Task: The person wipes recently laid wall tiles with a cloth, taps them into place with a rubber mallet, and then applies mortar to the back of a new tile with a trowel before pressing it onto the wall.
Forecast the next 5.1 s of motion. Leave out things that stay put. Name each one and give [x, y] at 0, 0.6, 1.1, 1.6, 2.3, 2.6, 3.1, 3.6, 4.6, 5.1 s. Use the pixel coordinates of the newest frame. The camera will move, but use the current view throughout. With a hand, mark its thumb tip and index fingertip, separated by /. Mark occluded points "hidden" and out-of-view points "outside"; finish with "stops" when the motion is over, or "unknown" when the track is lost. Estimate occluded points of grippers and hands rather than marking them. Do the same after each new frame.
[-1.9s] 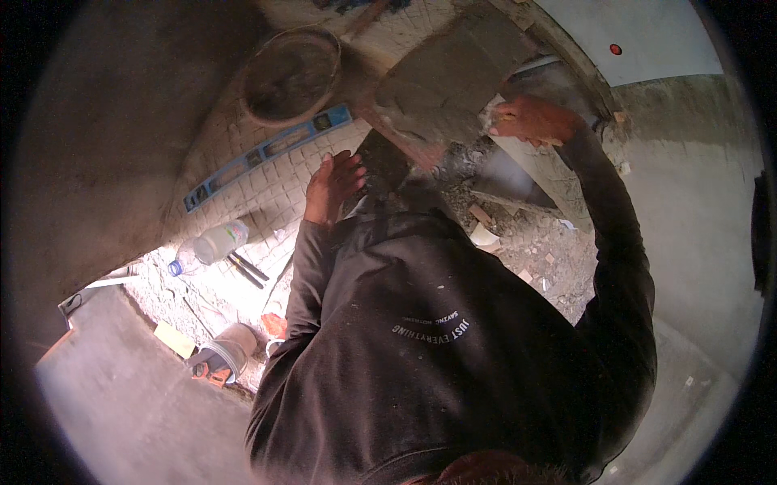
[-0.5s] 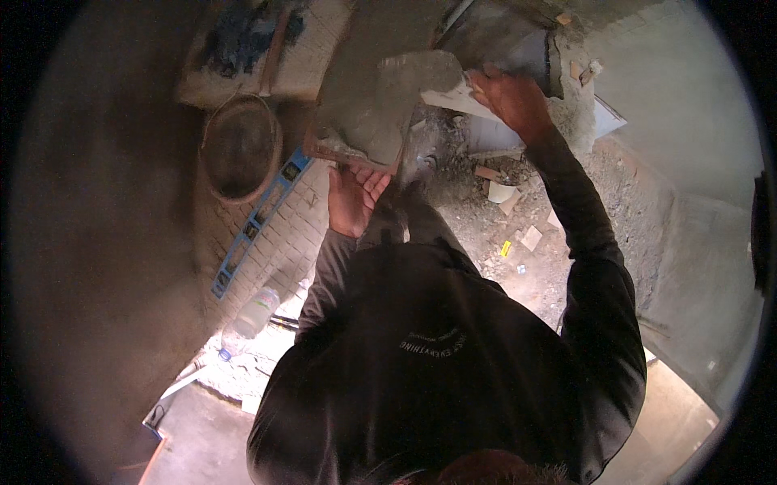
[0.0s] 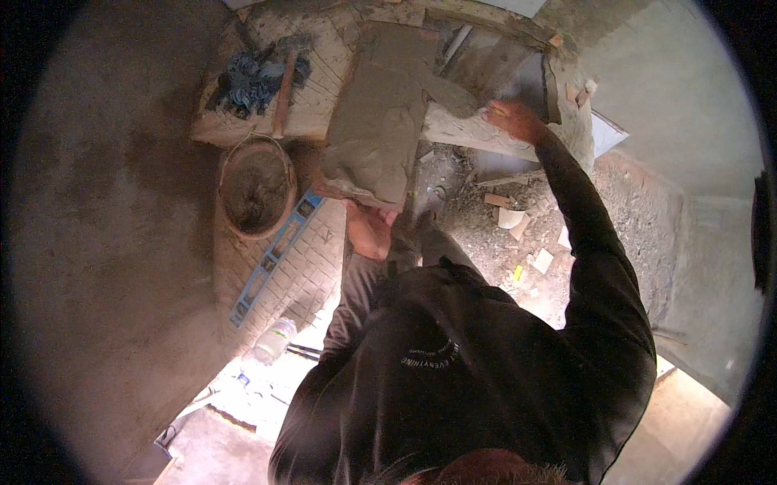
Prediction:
large white tile with mortared back: [380, 115] [380, 115] [380, 115] [380, 115] [380, 115] [380, 115] [380, 115] [377, 106] [375, 120] [367, 80]
trowel with wooden handle: [461, 101] [307, 153] [272, 195] stops
left hand: [346, 199]/[364, 181] [343, 201]/[366, 186] [314, 205]/[335, 186] [304, 191]/[319, 175] [309, 232]/[320, 215] [338, 272]/[352, 253] [340, 271]/[354, 244] [293, 230]/[293, 213] [300, 222]/[293, 199] [264, 55]/[247, 55]
right hand: [492, 124]/[485, 114] [342, 163]/[325, 145] [291, 153]/[288, 149] [457, 201]/[453, 197] [550, 49]/[558, 58] [537, 37]/[551, 41] [540, 39]/[552, 38] [500, 106]/[496, 108] [429, 62]/[427, 64] [422, 40]/[419, 46]

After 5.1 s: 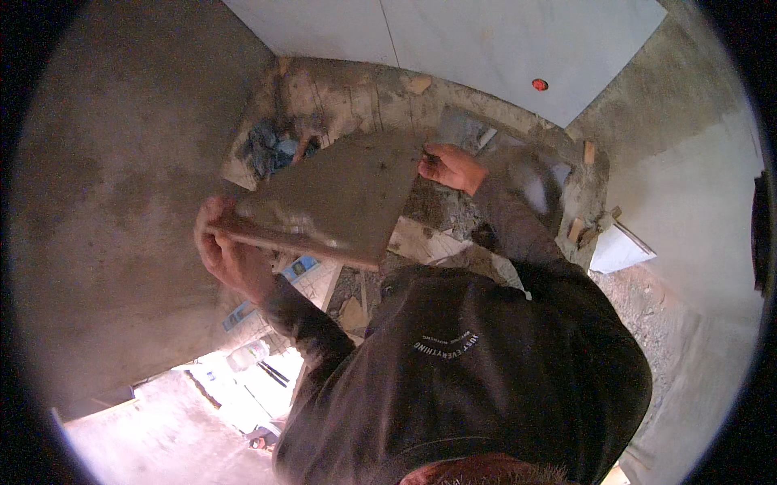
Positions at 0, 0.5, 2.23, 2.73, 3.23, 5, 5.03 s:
large white tile with mortared back: [344, 198] [352, 74] [578, 91] [659, 119] [646, 116] [618, 79] [612, 80]
left hand: [214, 229]/[214, 207] [228, 52]/[231, 54] [514, 139]/[519, 140] [599, 149]/[600, 155] [582, 139]/[584, 153] [636, 114]/[636, 102] [636, 104]/[639, 92]
right hand: [425, 146]/[420, 153] [344, 21]/outside unknown

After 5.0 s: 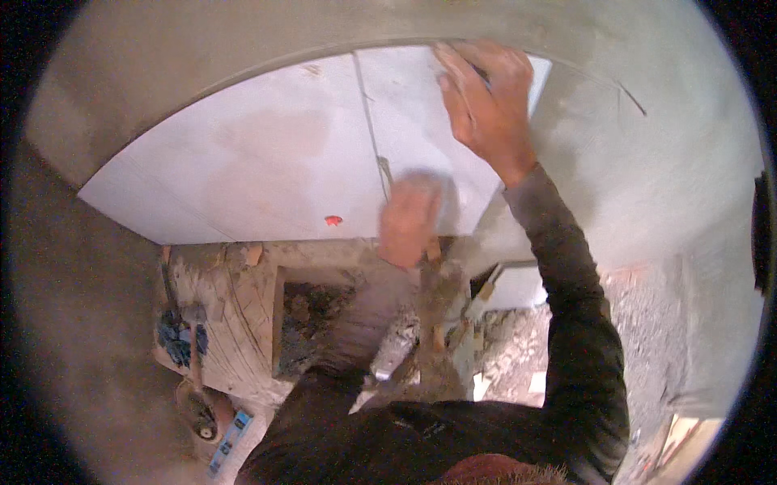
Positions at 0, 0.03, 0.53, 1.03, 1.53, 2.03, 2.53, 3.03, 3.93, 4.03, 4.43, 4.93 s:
large white tile with mortared back: [439, 136] [434, 142] [433, 174] [431, 177] [431, 174] [431, 143] [432, 135] [422, 126] [426, 124] [428, 125] [427, 146] [438, 157]
left hand: [440, 191]/[432, 177] [432, 181]/[424, 166] [402, 98]/[421, 39] [388, 106]/[418, 39] [418, 120]/[412, 31] [415, 113]/[419, 42] [416, 139]/[410, 78] [451, 188]/[452, 143] [382, 93]/[350, 40] [379, 91]/[349, 40] [366, 74]/[344, 36] [381, 213]/[342, 183]
right hand: [442, 71]/[435, 42] [441, 70]/[435, 44] [438, 238]/[450, 230] [427, 247]/[439, 237] [420, 234]/[431, 233] [453, 209]/[456, 210] [478, 170]/[484, 175] [487, 169]/[497, 175] [532, 78]/[540, 76] [523, 59]/[534, 59] [524, 51]/[540, 56] [558, 92]/[568, 100]

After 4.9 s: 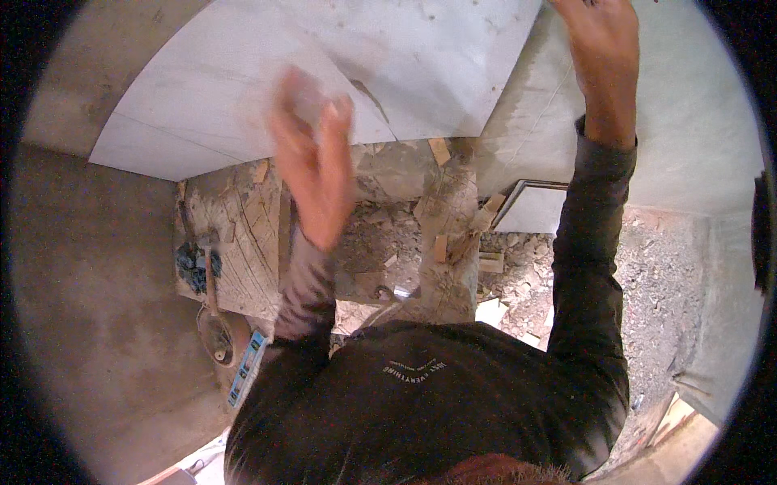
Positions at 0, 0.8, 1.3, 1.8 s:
large white tile with mortared back: [431, 58] [409, 276] [423, 259] [426, 269]
left hand: [346, 106]/[309, 83] [318, 348]/[341, 323] [370, 340]/[382, 330] [373, 342]/[384, 345]
right hand: outside [440, 371]/[445, 369] [455, 355]/[449, 350] [456, 353]/[459, 342]

